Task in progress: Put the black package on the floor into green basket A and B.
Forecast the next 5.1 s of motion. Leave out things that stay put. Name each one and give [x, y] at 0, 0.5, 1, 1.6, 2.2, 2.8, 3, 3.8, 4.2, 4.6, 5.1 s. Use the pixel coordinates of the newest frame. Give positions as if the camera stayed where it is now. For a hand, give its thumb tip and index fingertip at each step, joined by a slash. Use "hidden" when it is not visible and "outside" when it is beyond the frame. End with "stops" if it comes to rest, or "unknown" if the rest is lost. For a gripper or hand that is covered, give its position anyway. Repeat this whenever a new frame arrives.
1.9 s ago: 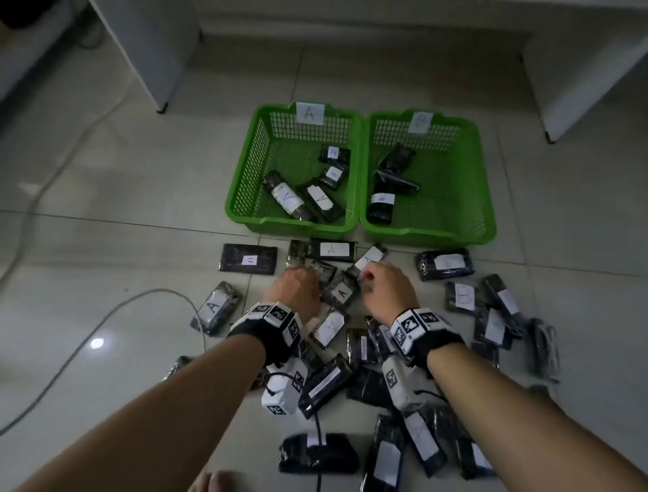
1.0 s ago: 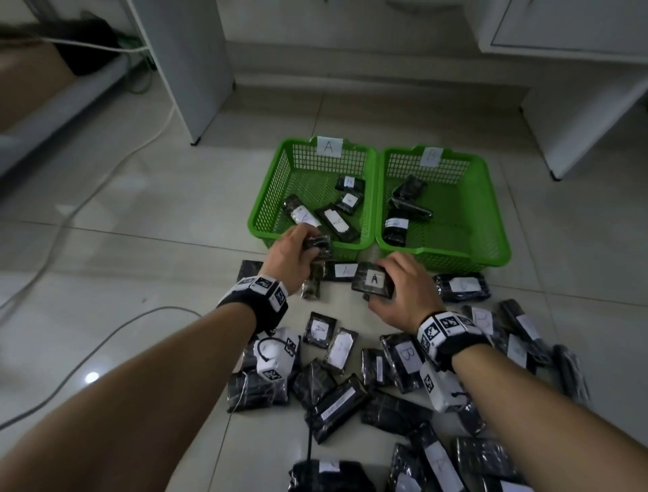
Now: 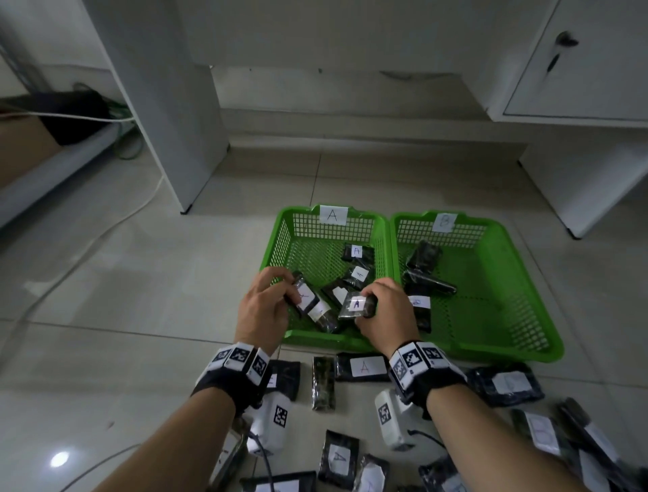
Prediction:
small black package labeled A: [356, 305] [353, 323] [353, 323] [353, 323] [353, 323] hidden hidden hidden hidden hidden hidden
narrow dark package labeled A: [323, 382] [323, 382] [323, 382] [336, 401] [291, 309] [294, 319] [290, 323] [290, 323] [290, 323] hidden hidden
long black package with red A label: [362, 367] [362, 367] [357, 368] [382, 388] [379, 320] [345, 315] [344, 318] [350, 319] [350, 319] hidden hidden
grayish wrapped package labeled A: [223, 474] [223, 474] [223, 474] [223, 474] [223, 474] [223, 474] [223, 474] [211, 453] [224, 311] [288, 306] [297, 305]
flat black package with small blue A label: [283, 378] [283, 378] [283, 378] [283, 378] [283, 378] [283, 378] [283, 378] [259, 397] [284, 378] [352, 313] [350, 307]
left hand: [280, 301]/[293, 303] [281, 317]/[298, 321] [317, 370]/[315, 386] [323, 407]/[312, 423] [280, 307]/[281, 296] [284, 313]/[290, 323] [273, 311]/[280, 320] [218, 475]/[203, 442] [244, 331]/[224, 300] [296, 316]/[281, 298] [300, 307]/[288, 311]
right hand: [358, 317]/[361, 302] [375, 310]/[375, 317] [384, 388]/[370, 371] [392, 418]/[394, 383] [378, 340]/[387, 327] [352, 322]/[364, 342] [347, 333]/[353, 334] [288, 412]/[288, 380] [312, 396]/[315, 353] [353, 324]/[368, 318] [351, 326]/[361, 330]

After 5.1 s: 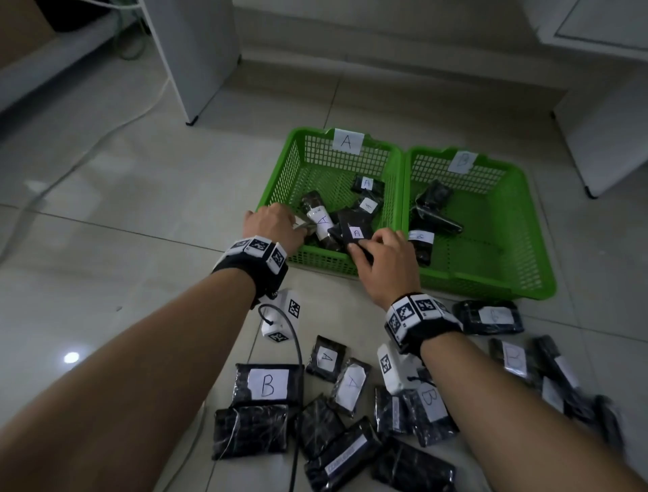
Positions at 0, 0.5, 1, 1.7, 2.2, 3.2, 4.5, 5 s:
grayish wrapped package labeled A: [302, 223] [286, 224] stops
wide black package with large B label: [268, 384] [268, 384] [275, 375] [323, 206] [458, 221] [453, 258] hidden hidden
small square black package labeled A: [326, 358] [326, 358] [333, 344] [371, 242] stops
slim black package labeled A: [415, 314] [415, 314] [415, 314] [415, 314] [415, 314] [421, 328] [325, 216] [330, 222]
thick glossy black package labeled B: [489, 317] [489, 317] [489, 317] [489, 317] [483, 320] [471, 327] [430, 233] [454, 240]
left hand: [305, 223]/[292, 227] [277, 298]/[283, 293] [270, 390]/[274, 362] [326, 208]/[313, 186] [440, 216]/[456, 200] [407, 317]/[431, 316] [331, 224]/[321, 218] [339, 248]/[337, 251]
right hand: [353, 244]/[361, 252] [323, 345]/[322, 329] [328, 377]/[337, 339] [369, 242]/[376, 241] [477, 299]/[477, 282] [473, 355]/[481, 318] [423, 244]/[436, 236] [403, 288]/[402, 263]

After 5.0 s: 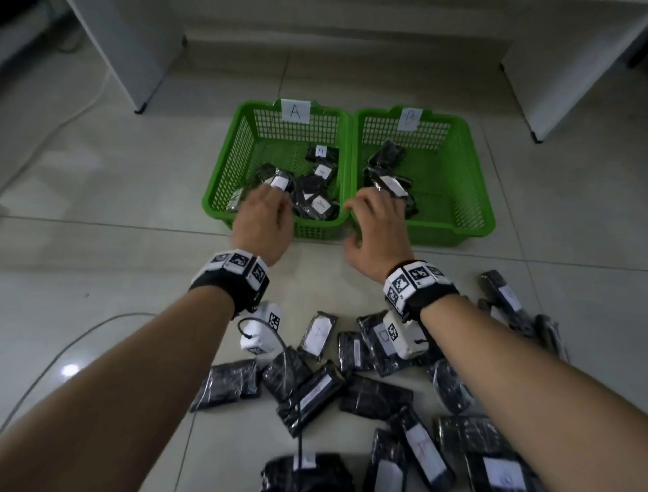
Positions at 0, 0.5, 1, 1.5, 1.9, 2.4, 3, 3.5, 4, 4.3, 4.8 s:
black package with long white A label: [318, 335] [333, 323] [321, 239] [278, 171] [267, 183] [260, 194] [260, 194] [260, 194] hidden hidden hidden
broad black package labeled B: [383, 341] [383, 337] [375, 279] [387, 185] [373, 199] stops
boxy black package with blue A label: [353, 351] [353, 351] [353, 351] [353, 351] [353, 351] [347, 329] [404, 235] [367, 200] [306, 163] [275, 181] [290, 180]
long flat black package labeled B: [419, 332] [419, 332] [419, 332] [419, 332] [419, 332] [415, 323] [411, 312] [451, 246] [435, 195] [424, 191] [429, 197]
left hand: [287, 207]/[287, 211] [329, 342]/[332, 310] [325, 253]/[324, 224] [272, 183]/[275, 178] [274, 198]/[272, 203] [355, 329]/[342, 296] [395, 238]/[400, 229] [348, 190]/[369, 192] [292, 161]/[290, 149] [261, 181]/[272, 173] [295, 173]/[298, 171]
right hand: [352, 238]/[348, 215] [399, 370]/[374, 304] [363, 318]/[381, 248] [376, 208]/[391, 176] [373, 212]/[363, 201] [389, 283]/[395, 265] [414, 326]/[421, 304] [463, 241]/[433, 235] [436, 197]/[436, 192] [417, 196]/[425, 188] [437, 199]/[447, 195]

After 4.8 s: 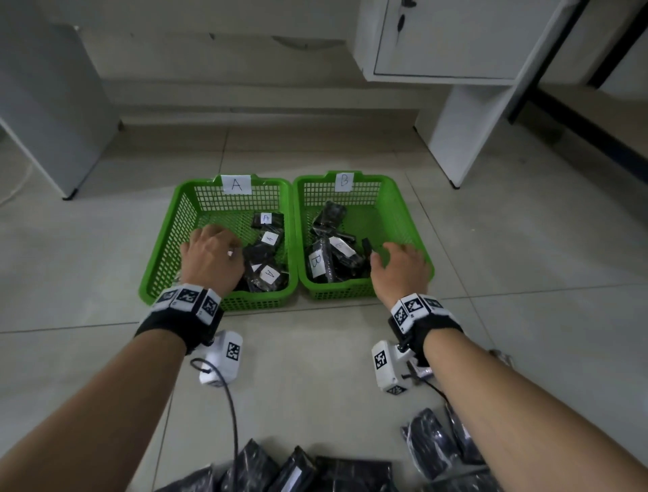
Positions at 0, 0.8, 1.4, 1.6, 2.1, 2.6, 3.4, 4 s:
boxy black package with blue A label: [232, 255] [219, 265] stops
long flat black package labeled B: [369, 254] [380, 263] hidden hidden hidden hidden hidden hidden
small dark package with red B label: hidden [424, 364] [331, 252] [273, 247] [260, 240] [351, 246] [379, 271] [379, 271]
slim black package labeled B: hidden [451, 329] [399, 279] [373, 263] [370, 244] [384, 255] [398, 265] [398, 265]
black package with blue B label: [457, 369] [457, 369] hidden hidden hidden hidden [463, 370] [443, 374]
long shiny black package labeled A: [510, 382] [510, 382] [510, 382] [510, 382] hidden hidden [503, 385] [517, 370]
left hand: [236, 249]/[239, 245] [424, 390]/[418, 344] [337, 269]/[324, 240] [275, 259]/[263, 240] [275, 256]/[254, 229] [355, 262]/[345, 247] [454, 364]/[459, 357] [434, 392]/[452, 362]
right hand: [376, 255]/[385, 249] [454, 354]/[459, 325] [395, 296]/[410, 273] [376, 278]/[380, 263] [368, 262]/[375, 246] [387, 261]/[385, 273] [516, 377]/[525, 364] [539, 386]/[518, 391]

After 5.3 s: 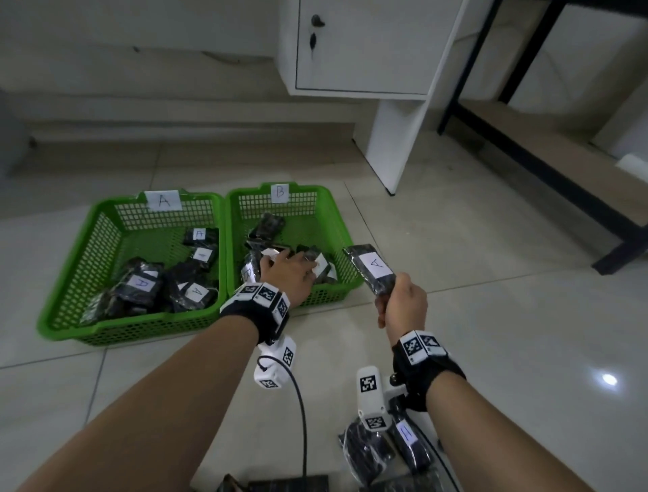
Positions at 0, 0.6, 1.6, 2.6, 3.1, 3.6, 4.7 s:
long shiny black package labeled A: [371, 268] [169, 267] [139, 292] stops
wide glossy black package labeled A: hidden hidden outside [74, 335] [157, 260] [134, 262] [133, 269]
squarish black package labeled A: outside outside outside [207, 321] [245, 272] [200, 283] [203, 283]
left hand: [313, 272]/[315, 265] [161, 262]/[146, 251] outside [61, 363]/[76, 345] [132, 270]/[130, 253] [125, 271]/[112, 248] [195, 426]/[202, 442]
right hand: [395, 281]/[376, 297] [216, 289]/[222, 271] outside [214, 331]/[191, 303] [243, 278]/[250, 260] [200, 293]/[203, 275] outside/[274, 465]

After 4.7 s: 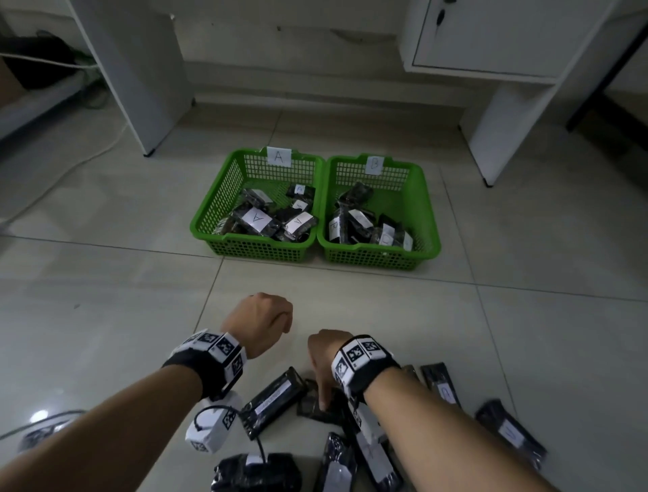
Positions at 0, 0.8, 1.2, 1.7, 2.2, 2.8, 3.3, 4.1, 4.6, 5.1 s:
long black package with white strip and red A: [272, 402] [271, 390] [267, 292] [289, 209] [284, 180] [280, 202] [282, 216] stops
glossy black package with small blue B label: [319, 404] [316, 338] [324, 297] [343, 234] [351, 206] [357, 214] [360, 230] [360, 230] [360, 230] hidden
thin long black package with red A label: [376, 456] [376, 456] [376, 456] [376, 456] [376, 456] [376, 456] [376, 456] [378, 448] [345, 297] [309, 231]
crinkled black package labeled B: hidden hidden [403, 391] [403, 391] [403, 391] [403, 391] [403, 391] [401, 354] [391, 268] [367, 231]
left hand: [281, 317]/[282, 332] [277, 402]/[276, 372] [275, 290]/[269, 288] [304, 231]/[284, 193] [301, 193]/[281, 168] [275, 212]/[281, 200] [333, 309]/[341, 311] [358, 438]/[365, 413] [325, 308]/[318, 294] [292, 231]/[300, 239]
right hand: [325, 413]/[328, 371] [308, 344]/[308, 327] [324, 292]/[314, 281] [345, 216]/[324, 224] [361, 204]/[345, 203] [356, 236]/[353, 229] [378, 316]/[394, 312] [398, 367]/[410, 371] [408, 278]/[387, 286] [372, 237]/[368, 235]

